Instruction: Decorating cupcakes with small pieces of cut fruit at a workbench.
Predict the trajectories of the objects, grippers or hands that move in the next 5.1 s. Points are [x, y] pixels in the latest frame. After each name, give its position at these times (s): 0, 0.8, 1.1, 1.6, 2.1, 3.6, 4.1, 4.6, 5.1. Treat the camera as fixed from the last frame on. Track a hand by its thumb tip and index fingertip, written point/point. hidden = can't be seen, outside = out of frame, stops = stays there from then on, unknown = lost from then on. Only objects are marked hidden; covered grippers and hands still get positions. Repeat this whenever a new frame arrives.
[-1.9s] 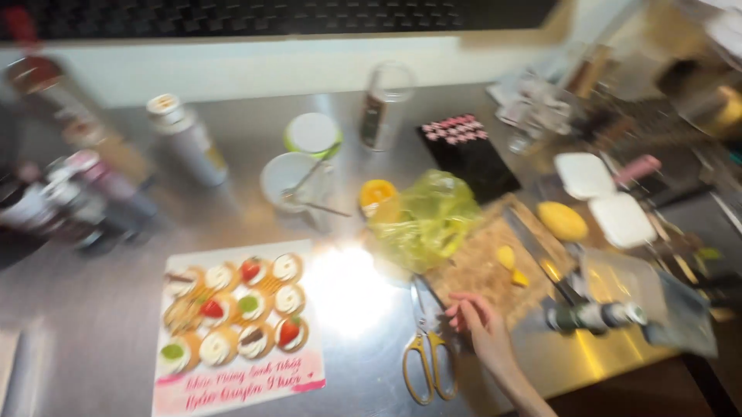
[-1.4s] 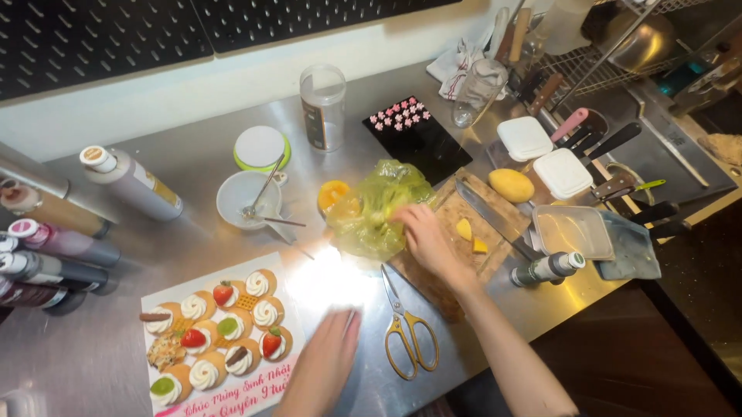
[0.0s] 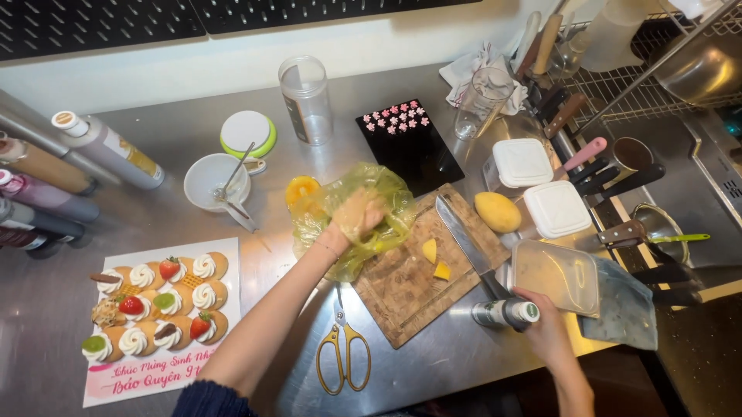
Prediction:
yellow-green plastic bag of grapes: [357, 220] [356, 219] [376, 204] [365, 214] [359, 214] [363, 214] [359, 222] stops
large black-handled knife: [475, 257] [479, 257] [478, 256] [483, 260] [493, 259] [460, 261] [461, 264] stops
left hand: [369, 217]/[376, 223] [381, 199]/[377, 211] [382, 175]/[405, 147] [395, 189]/[393, 194] [389, 189]/[386, 184] [333, 220]/[339, 217] [341, 250]/[328, 248] [346, 250]/[328, 247] [343, 236]/[335, 226]
right hand: [528, 325]/[514, 291] [514, 315]/[507, 287] [515, 320]/[507, 286] [506, 308]/[501, 283] [517, 314]/[519, 287] [453, 304]/[445, 286] [454, 306]/[445, 289] [451, 305]/[443, 288] [450, 310]/[441, 293]

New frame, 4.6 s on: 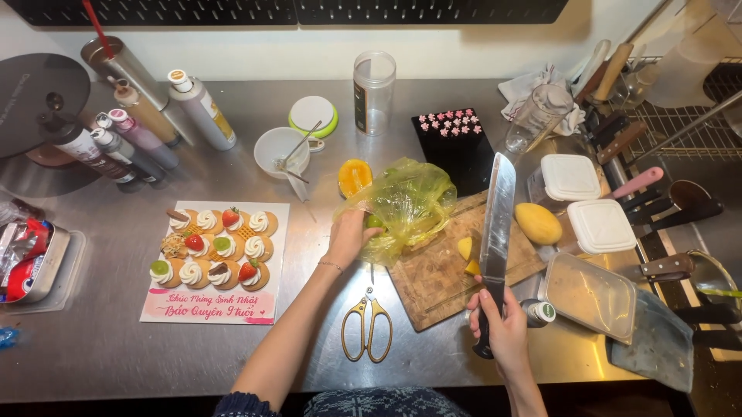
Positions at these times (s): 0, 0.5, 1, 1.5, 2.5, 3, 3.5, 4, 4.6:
large black-handled knife: [494, 255] [492, 259] [487, 286] [469, 321] [452, 303] [461, 322] [482, 323] [475, 330] [467, 320]
green grape, cut down to a wedge: [372, 220] [373, 213] [377, 230] [441, 277] [441, 277] [449, 276] [451, 274] [452, 274] [446, 264]
left hand: [385, 231]/[369, 225] [386, 216]/[379, 206] [394, 241]/[382, 223] [445, 292]/[440, 273] [438, 288]/[438, 273] [427, 263]/[426, 249] [453, 286]/[450, 262] [456, 286]/[449, 266] [452, 274]/[445, 252]
right hand: [483, 291]/[476, 275] [480, 296]/[474, 280] [488, 327]/[472, 325] [483, 355]/[483, 370] [456, 327]/[460, 341] [475, 354]/[475, 369] [495, 361]/[497, 374] [487, 366]/[493, 382] [473, 354]/[482, 364]

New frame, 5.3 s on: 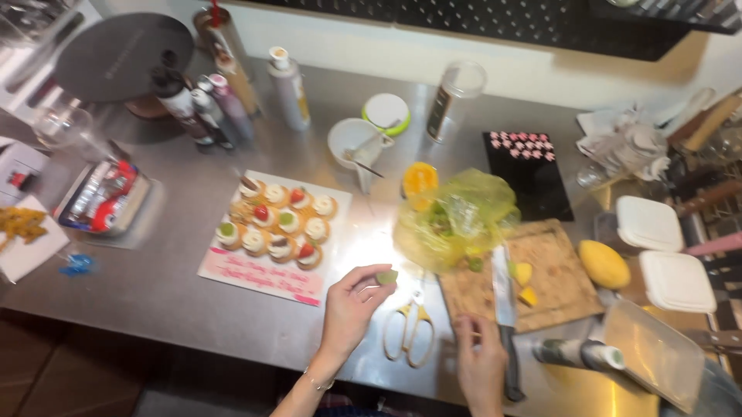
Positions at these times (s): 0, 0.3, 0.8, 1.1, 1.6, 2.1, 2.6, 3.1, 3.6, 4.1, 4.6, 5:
green grape, cut down to a wedge: [386, 277] [235, 225] [151, 194] [166, 181] [172, 183] [164, 185] [162, 179] [169, 176] [225, 178] [243, 186] stops
long thin wooden-handled brush: [365, 167] [372, 171] [354, 133] [344, 130] [210, 123] [157, 110] [154, 117] [165, 133] [261, 138] [311, 169] [374, 221] [576, 361]
left hand: [394, 287]/[389, 269] [235, 233]/[237, 220] [147, 204]/[155, 193] [163, 190]/[170, 180] [170, 195]/[177, 177] [162, 199]/[170, 180] [162, 192]/[166, 174] [166, 186]/[173, 171] [225, 184]/[225, 175] [241, 192]/[239, 185] [232, 186]/[226, 180] [418, 276]/[422, 274]
right hand: [461, 319]/[462, 315] [367, 187]/[388, 181] [355, 126]/[355, 133] [347, 123]/[352, 131] [235, 105]/[235, 119] [179, 104]/[185, 118] [174, 103]/[180, 116] [190, 127]/[193, 135] [291, 131]/[289, 139] [346, 168]/[341, 176] [418, 233]/[415, 236] [621, 390]/[602, 381]

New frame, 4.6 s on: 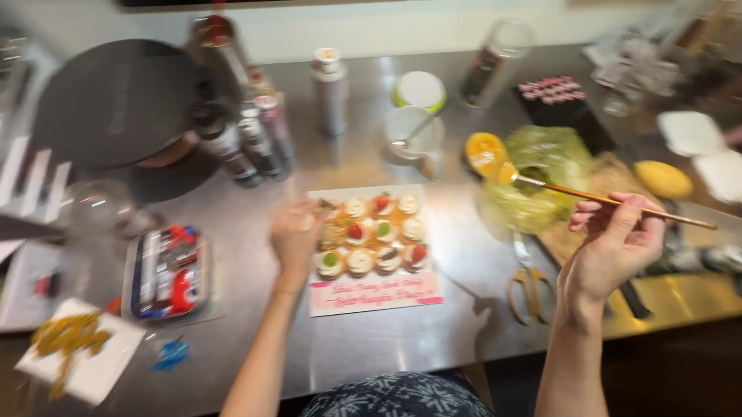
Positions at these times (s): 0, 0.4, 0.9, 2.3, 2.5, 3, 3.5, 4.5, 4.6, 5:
green grape wedge: hidden hidden hidden [451, 249] [432, 249] [423, 265] [427, 278] [394, 256] stops
long thin wooden-handled brush: [603, 200] outside outside [576, 168] [543, 204] [533, 252] [528, 262] [549, 238] [546, 236] [545, 224]
left hand: [329, 211]/[321, 207] [564, 240]/[563, 236] [589, 204]/[597, 199] [448, 262]/[439, 233] [428, 262]/[420, 232] [415, 276]/[411, 250] [418, 292]/[414, 261] [391, 261]/[395, 255] stops
right hand: [644, 199]/[622, 203] outside outside [579, 140]/[566, 155] [550, 185]/[530, 189] [542, 232]/[517, 233] [539, 237]/[514, 239] [565, 224]/[547, 226] [563, 222]/[544, 224] [560, 210]/[542, 211]

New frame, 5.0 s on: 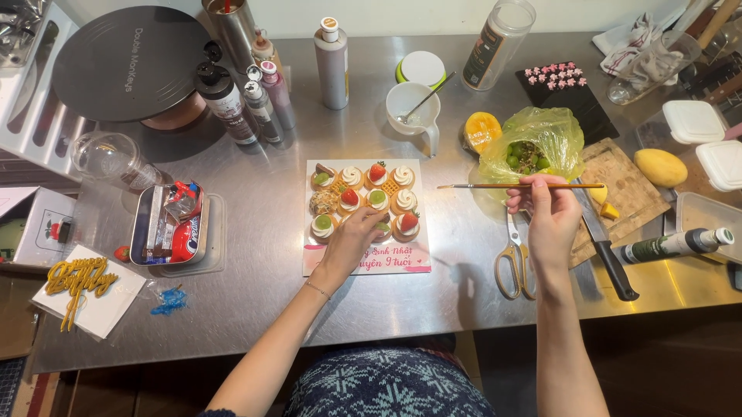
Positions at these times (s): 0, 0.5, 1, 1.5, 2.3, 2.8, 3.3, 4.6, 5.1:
long thin wooden-handled brush: [522, 185] [438, 119] [446, 132] stops
small orange-yellow mango chunk: [609, 211] [609, 211] [609, 211] [609, 211] [594, 211] [543, 216] [406, 207] hidden hidden
left hand: [381, 232]/[383, 219] [339, 221]/[324, 191] [347, 220]/[329, 190] [492, 228]/[465, 200] [513, 286]/[505, 261] [511, 221]/[511, 209] [397, 214]/[393, 195] unknown
right hand: [540, 177]/[524, 178] [443, 115]/[446, 112] [476, 168]/[474, 162] [547, 202]/[523, 205] [592, 204]/[595, 204] [540, 226]/[536, 196] [432, 193]/[414, 175] unknown

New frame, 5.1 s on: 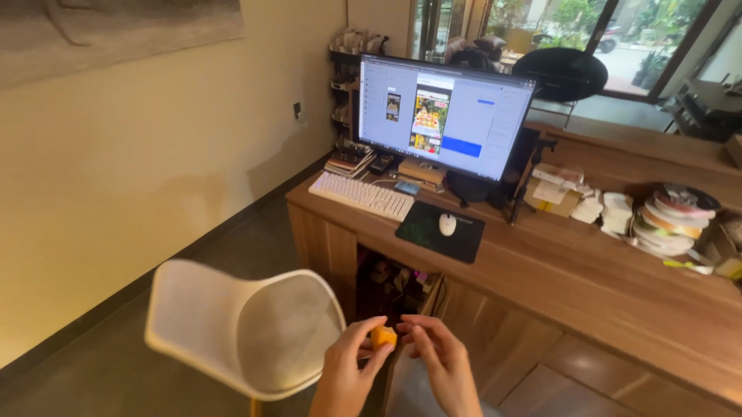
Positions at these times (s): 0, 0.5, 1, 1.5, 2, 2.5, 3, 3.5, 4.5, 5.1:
small orange-yellow mango chunk: [384, 337] [359, 189] [392, 182] outside hidden hidden hidden hidden hidden hidden
left hand: [389, 341]/[388, 318] [369, 219]/[370, 202] [414, 228]/[427, 214] outside unknown
right hand: [417, 325]/[403, 317] [378, 213]/[373, 211] [431, 253]/[433, 249] outside unknown

